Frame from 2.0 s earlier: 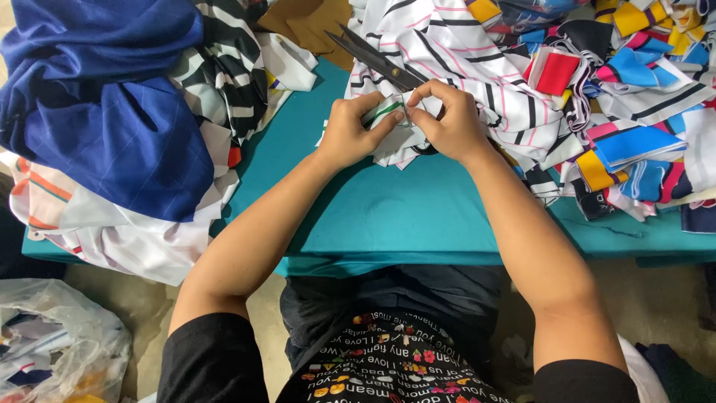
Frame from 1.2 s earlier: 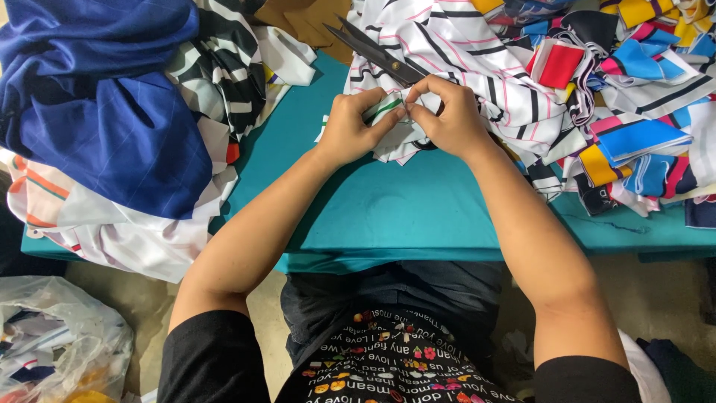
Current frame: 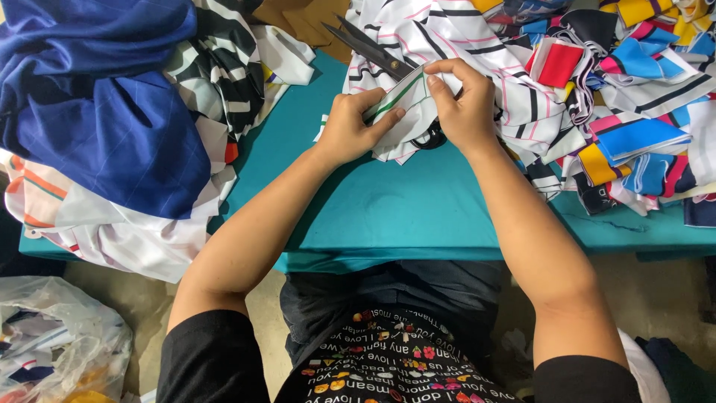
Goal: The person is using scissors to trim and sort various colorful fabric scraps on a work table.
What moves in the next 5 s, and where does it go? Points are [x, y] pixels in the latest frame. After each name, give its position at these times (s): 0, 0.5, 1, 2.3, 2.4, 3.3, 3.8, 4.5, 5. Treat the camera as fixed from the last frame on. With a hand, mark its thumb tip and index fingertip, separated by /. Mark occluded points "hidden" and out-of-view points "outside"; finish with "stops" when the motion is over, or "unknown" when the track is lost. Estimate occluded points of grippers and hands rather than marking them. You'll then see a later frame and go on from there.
white fabric strip with green stripe: [405, 105] [405, 104] [407, 103] [411, 99] [411, 99] [412, 99] [411, 99] [423, 90] [445, 82]
left hand: [401, 110]/[373, 121] [403, 111]/[374, 122] [402, 111]/[379, 122] [400, 110]/[375, 122] [401, 109]/[373, 121] [400, 109]/[376, 122] [400, 109]/[373, 121] [404, 121]/[392, 132] [389, 95]/[376, 114]
right hand: [433, 78]/[427, 72] [438, 76]/[430, 68] [440, 77]/[428, 72] [447, 73]/[436, 68] [447, 73]/[436, 68] [445, 74]/[439, 66] [444, 74]/[438, 68] [467, 54]/[478, 36] [531, 43]/[529, 33]

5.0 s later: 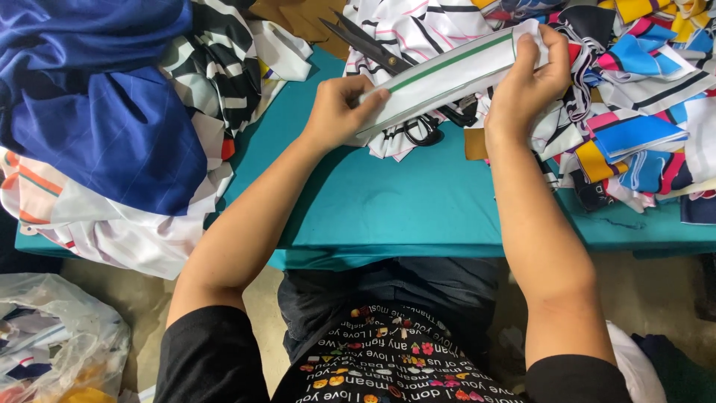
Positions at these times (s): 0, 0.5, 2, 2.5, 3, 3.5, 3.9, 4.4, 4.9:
white fabric strip with green stripe: [443, 78] [439, 78] [386, 117] [396, 117] stops
left hand: [386, 91]/[374, 110] [375, 105]/[365, 105] [381, 96]/[386, 93] [388, 100]/[381, 88] [390, 98]/[381, 98] [386, 94]/[378, 85] stops
right hand: [529, 39]/[527, 30] [530, 39]/[530, 27] [392, 110]/[385, 87] [407, 88]/[410, 90] [399, 94]/[406, 93] [398, 99]/[403, 99] [399, 100]/[404, 99] [402, 94]/[408, 95] [401, 91]/[406, 92]

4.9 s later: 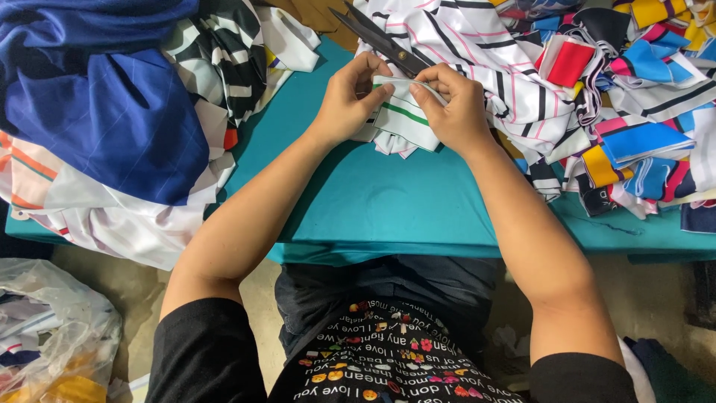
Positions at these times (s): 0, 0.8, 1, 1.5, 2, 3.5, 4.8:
left hand: [391, 86]/[389, 79] [392, 87]/[387, 81] [393, 90]/[387, 84] [395, 95]/[390, 89] [396, 100]/[393, 95] [395, 101]/[394, 96] [404, 107]/[401, 93]

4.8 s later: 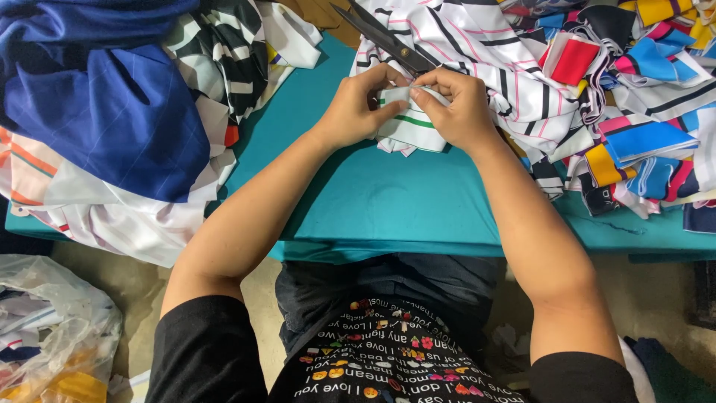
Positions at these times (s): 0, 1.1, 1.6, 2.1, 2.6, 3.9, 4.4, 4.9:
left hand: [406, 104]/[404, 90] [404, 118]/[384, 113] [398, 120]/[414, 113] [402, 104]/[389, 110] [405, 100]/[396, 98] stops
right hand: [414, 92]/[412, 92] [417, 86]/[434, 69] [409, 98]/[426, 76] [423, 84]/[425, 76] [410, 97]/[415, 93] stops

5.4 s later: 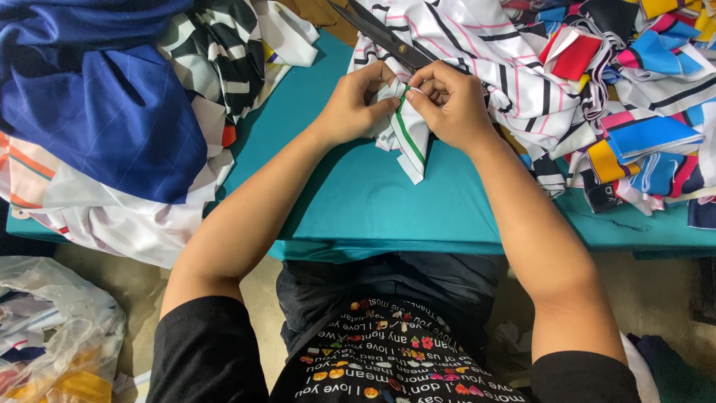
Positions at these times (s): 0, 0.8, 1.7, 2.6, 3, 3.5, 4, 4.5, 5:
white fabric strip with green stripe: [406, 124] [406, 125] [407, 121] [407, 121] [405, 122] [405, 116] [403, 111] [408, 108] [406, 81]
left hand: [398, 102]/[392, 94] [399, 101]/[391, 93] [400, 101]/[396, 94] [403, 98]/[398, 86] [384, 97]/[391, 85] [402, 93]/[392, 75] [401, 91]/[394, 83] [401, 81]/[398, 82] [388, 68]/[389, 56]
right hand: [409, 94]/[412, 89] [408, 92]/[411, 90] [412, 88]/[420, 94] [412, 94]/[414, 90] [423, 94]/[408, 90] [407, 94]/[410, 88] [410, 90]/[415, 85] [418, 85]/[414, 80] [407, 91]/[398, 75]

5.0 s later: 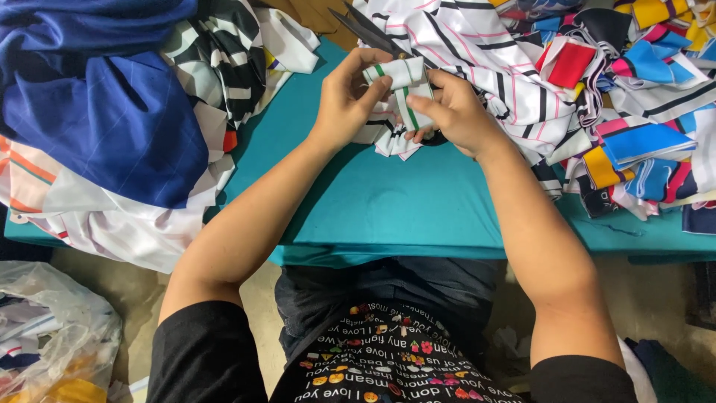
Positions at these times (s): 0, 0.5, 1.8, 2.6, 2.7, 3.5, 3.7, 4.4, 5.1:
white fabric strip with green stripe: [405, 90] [411, 100] [429, 87] [690, 46] hidden hidden hidden hidden hidden
light blue fabric scrap with pink band: [646, 62] [646, 62] [646, 62] [646, 62] [646, 62] [646, 62] [646, 62] [643, 67] [657, 74]
left hand: [388, 77]/[389, 65] [397, 89]/[401, 79] [416, 83]/[422, 79] [445, 85]/[449, 89] [445, 87]/[449, 88] [453, 94]/[455, 95] [461, 111]/[460, 109] [609, 89]/[624, 80] [627, 119]/[641, 102]
right hand: [407, 99]/[398, 83] [410, 93]/[396, 91] [430, 80]/[430, 72] [635, 67]/[702, 53] unknown

